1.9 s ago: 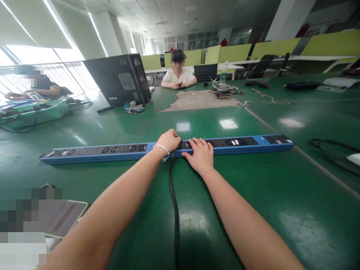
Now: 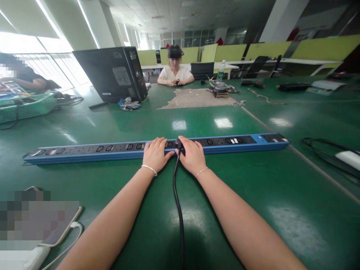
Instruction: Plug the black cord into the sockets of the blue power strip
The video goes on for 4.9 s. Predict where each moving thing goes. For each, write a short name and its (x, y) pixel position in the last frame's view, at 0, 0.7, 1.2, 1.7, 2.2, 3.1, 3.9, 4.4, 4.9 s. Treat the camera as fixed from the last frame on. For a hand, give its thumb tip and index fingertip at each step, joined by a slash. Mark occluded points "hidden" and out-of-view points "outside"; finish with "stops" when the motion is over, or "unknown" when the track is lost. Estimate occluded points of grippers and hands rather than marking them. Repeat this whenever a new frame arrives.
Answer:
black power cord with plug: (177, 199) (178, 195) (180, 193) (242, 192) (239, 192) (236, 196) (237, 194) (237, 199) (253, 197)
right hand: (178, 149)/(179, 137) (177, 144)/(180, 138) (178, 141)/(180, 136) (231, 131)/(230, 132) (225, 135)/(224, 136) (221, 143)/(223, 135) stops

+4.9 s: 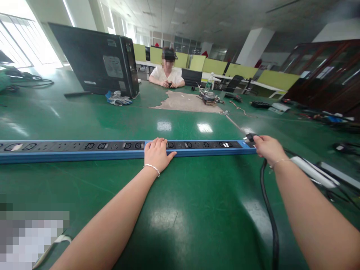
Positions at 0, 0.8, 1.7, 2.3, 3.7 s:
black power cord with plug: (240, 193) (257, 189) (252, 189) (256, 190) (266, 184)

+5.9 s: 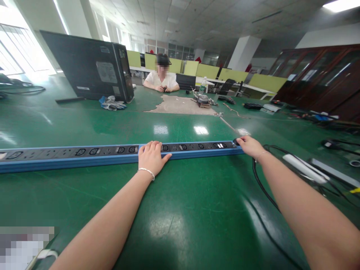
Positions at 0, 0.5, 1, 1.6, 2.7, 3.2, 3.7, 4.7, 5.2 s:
black power cord with plug: (264, 191) (261, 187) (260, 187) (259, 187) (257, 187) (255, 188) (268, 195) (237, 186) (233, 184)
right hand: (237, 140)/(237, 142) (234, 139)/(235, 141) (234, 139)/(235, 142) (235, 140)/(235, 142) (232, 142)/(234, 143) (231, 142)/(233, 143) (233, 135)/(232, 139) (210, 141)/(213, 143) (209, 142)/(212, 143)

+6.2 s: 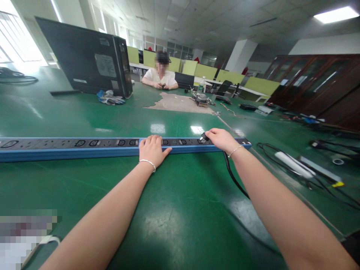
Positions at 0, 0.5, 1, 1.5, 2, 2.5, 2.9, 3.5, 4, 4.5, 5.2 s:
black power cord with plug: (239, 187) (210, 192) (209, 196) (209, 196) (199, 193) (199, 195) (193, 193) (191, 194) (187, 192) (156, 196) (135, 205)
left hand: (170, 147)/(163, 138) (171, 148)/(163, 138) (171, 146)/(162, 138) (171, 147)/(163, 138) (170, 147)/(162, 139) (169, 145)/(163, 138) (170, 141)/(163, 137) (179, 139)/(174, 137) (178, 139)/(174, 136) (151, 115)/(147, 114) (143, 135)/(139, 135)
right hand: (207, 132)/(206, 137) (177, 133)/(178, 135) (178, 133)/(179, 136) (175, 135)/(176, 136) (174, 137)/(175, 137) (177, 135)/(177, 140) (186, 142)/(182, 140) stops

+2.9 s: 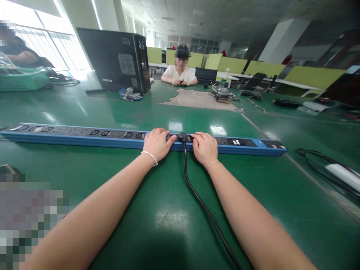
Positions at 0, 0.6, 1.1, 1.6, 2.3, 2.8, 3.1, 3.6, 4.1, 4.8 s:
black power cord with plug: (198, 198) (196, 199) (191, 195) (152, 193) (134, 198) (136, 196) (138, 198) (139, 199) (85, 201) (84, 206)
left hand: (176, 137)/(171, 132) (187, 136)/(183, 133) (186, 135)/(182, 133) (156, 108)/(154, 107) (149, 129)/(146, 129) (151, 132)/(147, 131) (151, 132)/(147, 131) (152, 132)/(148, 132) (109, 107)/(104, 107) (116, 127)/(112, 126)

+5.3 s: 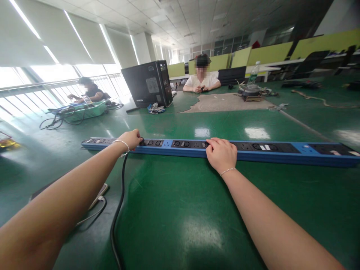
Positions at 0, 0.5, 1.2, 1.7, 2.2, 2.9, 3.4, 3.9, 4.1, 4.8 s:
black power cord with plug: (121, 200) (125, 200) (129, 196) (136, 196) (143, 196) (144, 196) (146, 194) (159, 193) (166, 195) (169, 201)
left hand: (143, 139)/(141, 139) (143, 140)/(141, 139) (140, 134)/(137, 135) (161, 137)/(158, 138) (168, 139)/(165, 139) (169, 140)/(166, 140) (168, 137)/(165, 137) (189, 136)/(187, 137) (196, 138)/(194, 138) (198, 138)/(195, 134)

